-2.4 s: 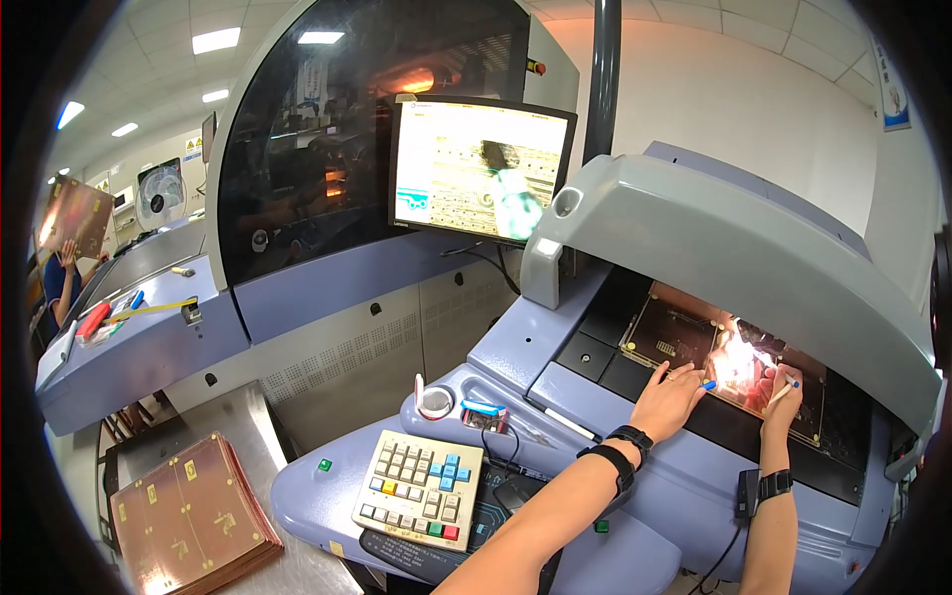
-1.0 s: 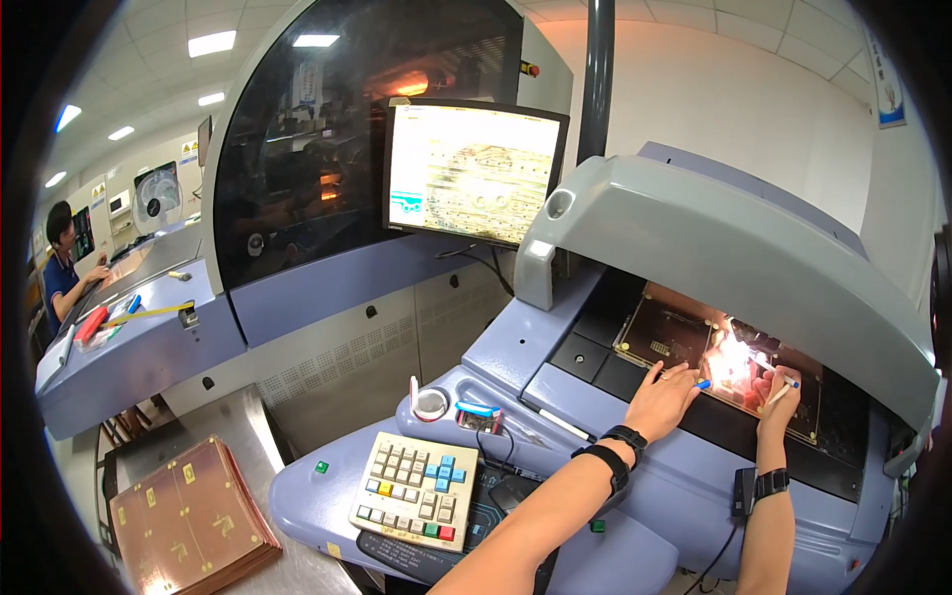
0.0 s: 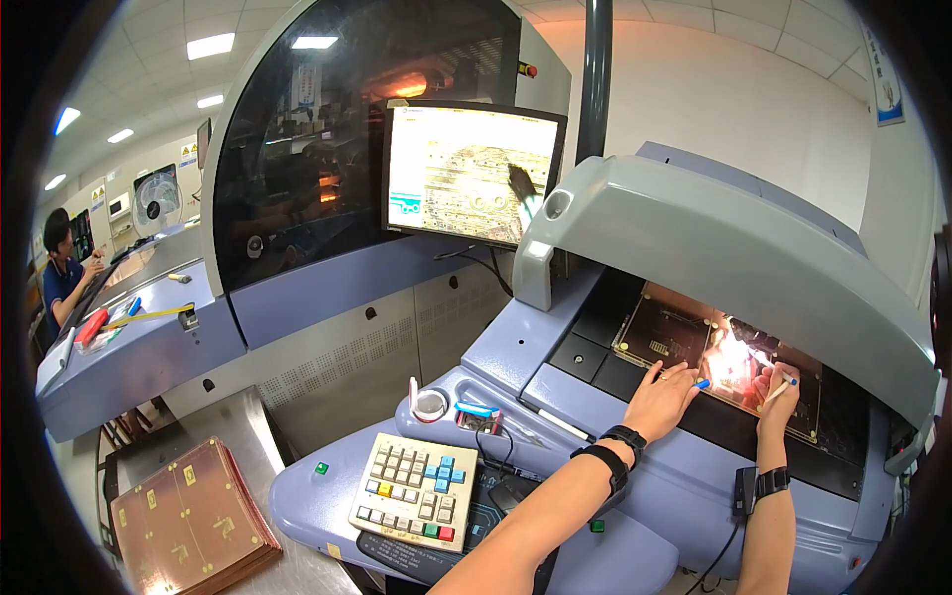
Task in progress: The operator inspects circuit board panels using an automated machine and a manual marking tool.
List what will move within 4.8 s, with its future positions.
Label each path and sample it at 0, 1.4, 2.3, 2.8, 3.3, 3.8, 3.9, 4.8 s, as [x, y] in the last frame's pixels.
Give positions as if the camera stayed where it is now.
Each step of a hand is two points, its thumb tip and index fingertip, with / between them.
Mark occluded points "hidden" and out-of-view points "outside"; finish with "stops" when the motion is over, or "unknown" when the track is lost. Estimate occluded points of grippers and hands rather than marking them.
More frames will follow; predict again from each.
white marker pen with blue end: [769, 366] [766, 362] [768, 363] [769, 366] [770, 432] [742, 483] [731, 499] [709, 492]
blue marker cap: [702, 384] [702, 384] [703, 384] [702, 383] [681, 407] [654, 485] [656, 500] [677, 476]
slim white craft knife: [778, 390] [776, 392] [776, 392] [777, 391] [796, 470] [771, 508] [759, 517] [779, 544]
left hand: [695, 391]/[694, 373] [695, 390]/[694, 374] [696, 389]/[694, 373] [695, 390]/[694, 372] [665, 414]/[656, 429] [640, 483]/[616, 503] [641, 499]/[616, 515] [662, 479]/[662, 460]
right hand: [779, 365]/[773, 366] [778, 364]/[773, 365] [776, 364]/[772, 365] [777, 366]/[773, 365] [792, 431]/[781, 432] [759, 474]/[747, 479] [743, 491]/[734, 493] [782, 512]/[776, 512]

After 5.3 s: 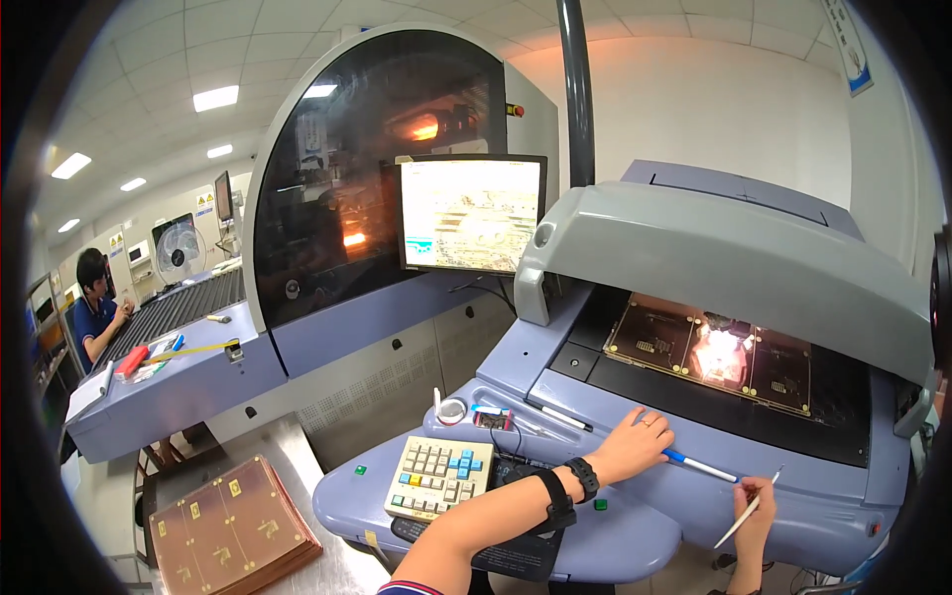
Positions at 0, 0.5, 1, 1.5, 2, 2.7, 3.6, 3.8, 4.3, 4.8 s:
slim white craft knife: [747, 512] [726, 508] [651, 564] [616, 570] [622, 568] [775, 473] [815, 396] [800, 389] [751, 398] [773, 408]
left hand: [664, 459]/[664, 441] [659, 462]/[659, 450] [349, 490]/[347, 482] [367, 497]/[359, 479] [361, 481]/[350, 466] [365, 407]/[370, 397] [673, 396]/[663, 370] [678, 402]/[668, 376] [711, 389]/[704, 392] [702, 365]/[711, 361]
right hand: [742, 490]/[747, 486] [715, 499]/[720, 491] [633, 551]/[628, 549] [597, 555]/[594, 554] [601, 553]/[594, 553] [767, 437]/[758, 445] [807, 398]/[816, 387] [791, 389]/[804, 376] [748, 391]/[750, 386] [769, 398]/[772, 387]

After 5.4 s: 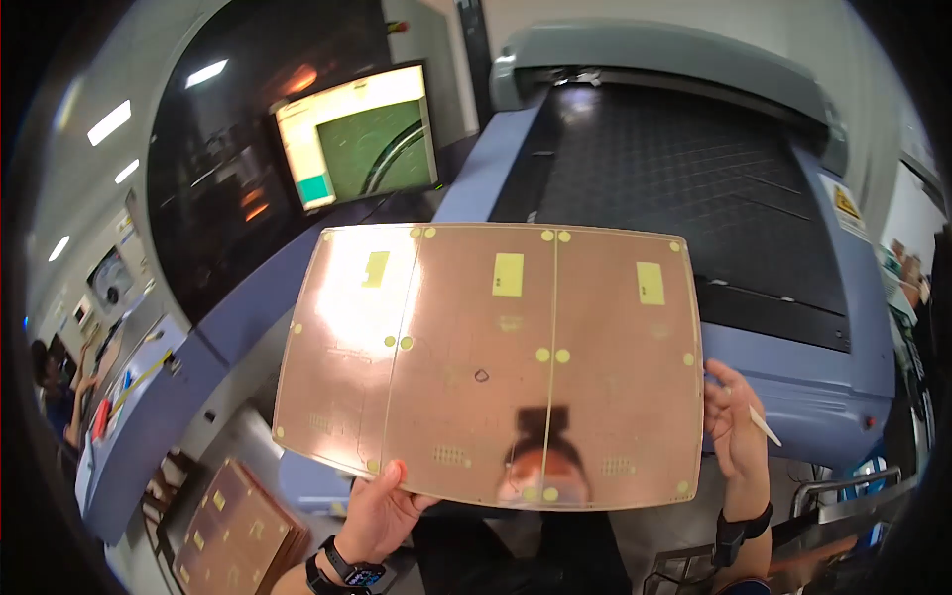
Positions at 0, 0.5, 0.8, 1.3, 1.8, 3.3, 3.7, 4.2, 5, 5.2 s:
copper circuit board panel: [479, 364] [422, 427] [425, 434] [434, 441] [271, 493] outside outside outside hidden hidden
copper circuit board panel: [234, 531] [234, 531] [234, 531] [234, 531] [234, 531] [234, 531] [234, 531] [234, 531] [207, 570] [201, 566]
slim white craft knife: [762, 424] [693, 471] [694, 476] [692, 477] [545, 492] outside outside outside [313, 548] [306, 556]
left hand: [396, 464]/[416, 439] [362, 554]/[367, 519] [364, 551]/[367, 517] [370, 544]/[372, 514] outside outside outside outside outside outside
right hand: [739, 382]/[715, 364] [655, 438]/[640, 421] [657, 442]/[641, 421] [655, 438]/[639, 418] [465, 481]/[445, 456] outside unknown

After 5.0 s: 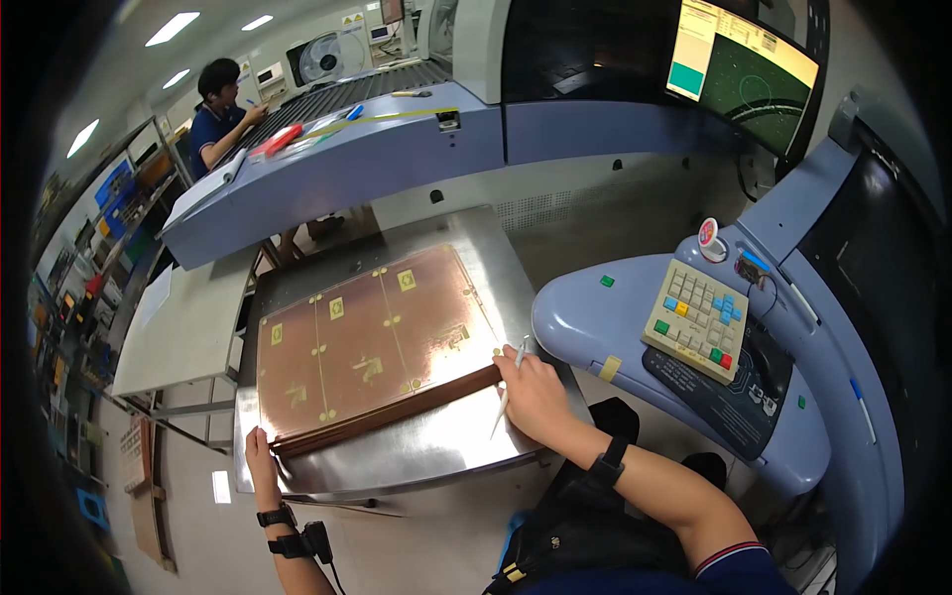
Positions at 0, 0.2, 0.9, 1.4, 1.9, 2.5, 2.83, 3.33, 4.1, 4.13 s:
copper circuit board panel: [364, 348] [374, 338] [391, 371] [819, 243] [918, 291] [907, 321] [907, 321] [905, 312] stops
slim white craft knife: [509, 387] [492, 391] [496, 378] [807, 387] [919, 409] [906, 414] [905, 417] [900, 407] [889, 382] [890, 379]
left hand: [260, 429]/[264, 426] [249, 425]/[252, 423] [224, 449]/[230, 431] [369, 281]/[397, 252] [837, 202]/[839, 196] [856, 284]/[850, 273] [851, 296]/[844, 278] [843, 290]/[841, 256] [583, 295]/[580, 279] [582, 302]/[578, 283]
right hand: [505, 388]/[502, 359] [491, 393]/[487, 366] [491, 405]/[486, 369] [802, 364]/[814, 330] [919, 393]/[929, 383] [905, 397]/[908, 399] [904, 399]/[906, 399] [901, 392]/[902, 394] [887, 362]/[894, 345] [890, 363]/[895, 347]

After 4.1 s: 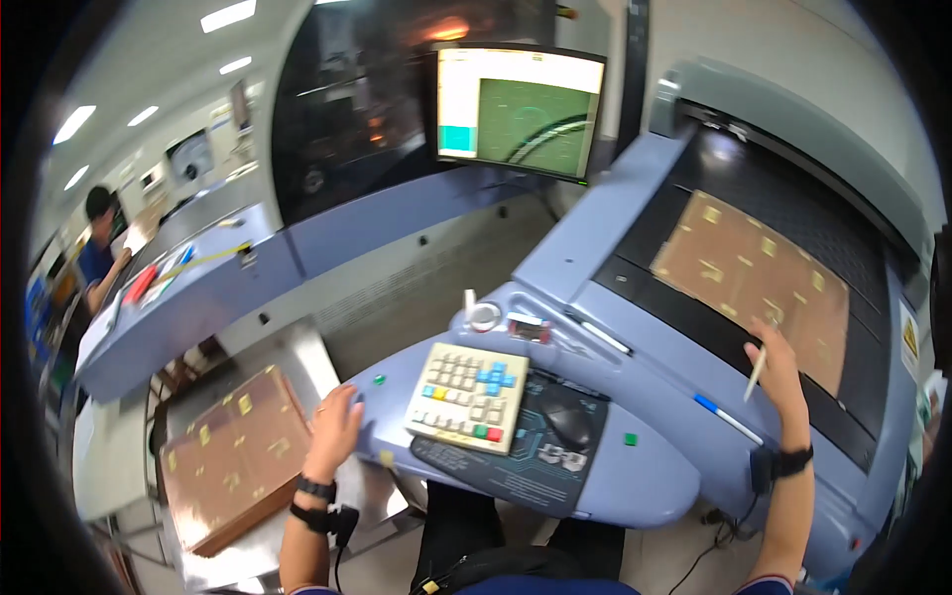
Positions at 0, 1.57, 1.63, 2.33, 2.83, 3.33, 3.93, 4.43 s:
copper circuit board panel: [754, 283] [742, 317] stops
slim white craft knife: [759, 364] [601, 492] [600, 494] [600, 495] [601, 496] [613, 503] [706, 373] [692, 319]
left hand: [359, 409]/[355, 391] [377, 412]/[369, 393] [376, 412]/[368, 393] [374, 411]/[364, 391] [375, 411]/[365, 392] [368, 409]/[356, 386] [611, 353]/[614, 322] [658, 310]/[648, 291]
right hand: [752, 348]/[755, 328] [575, 485]/[568, 483] [574, 485]/[568, 484] [573, 485]/[567, 485] [572, 486]/[565, 485] [588, 482]/[570, 482] [690, 344]/[686, 339] [679, 304]/[683, 295]

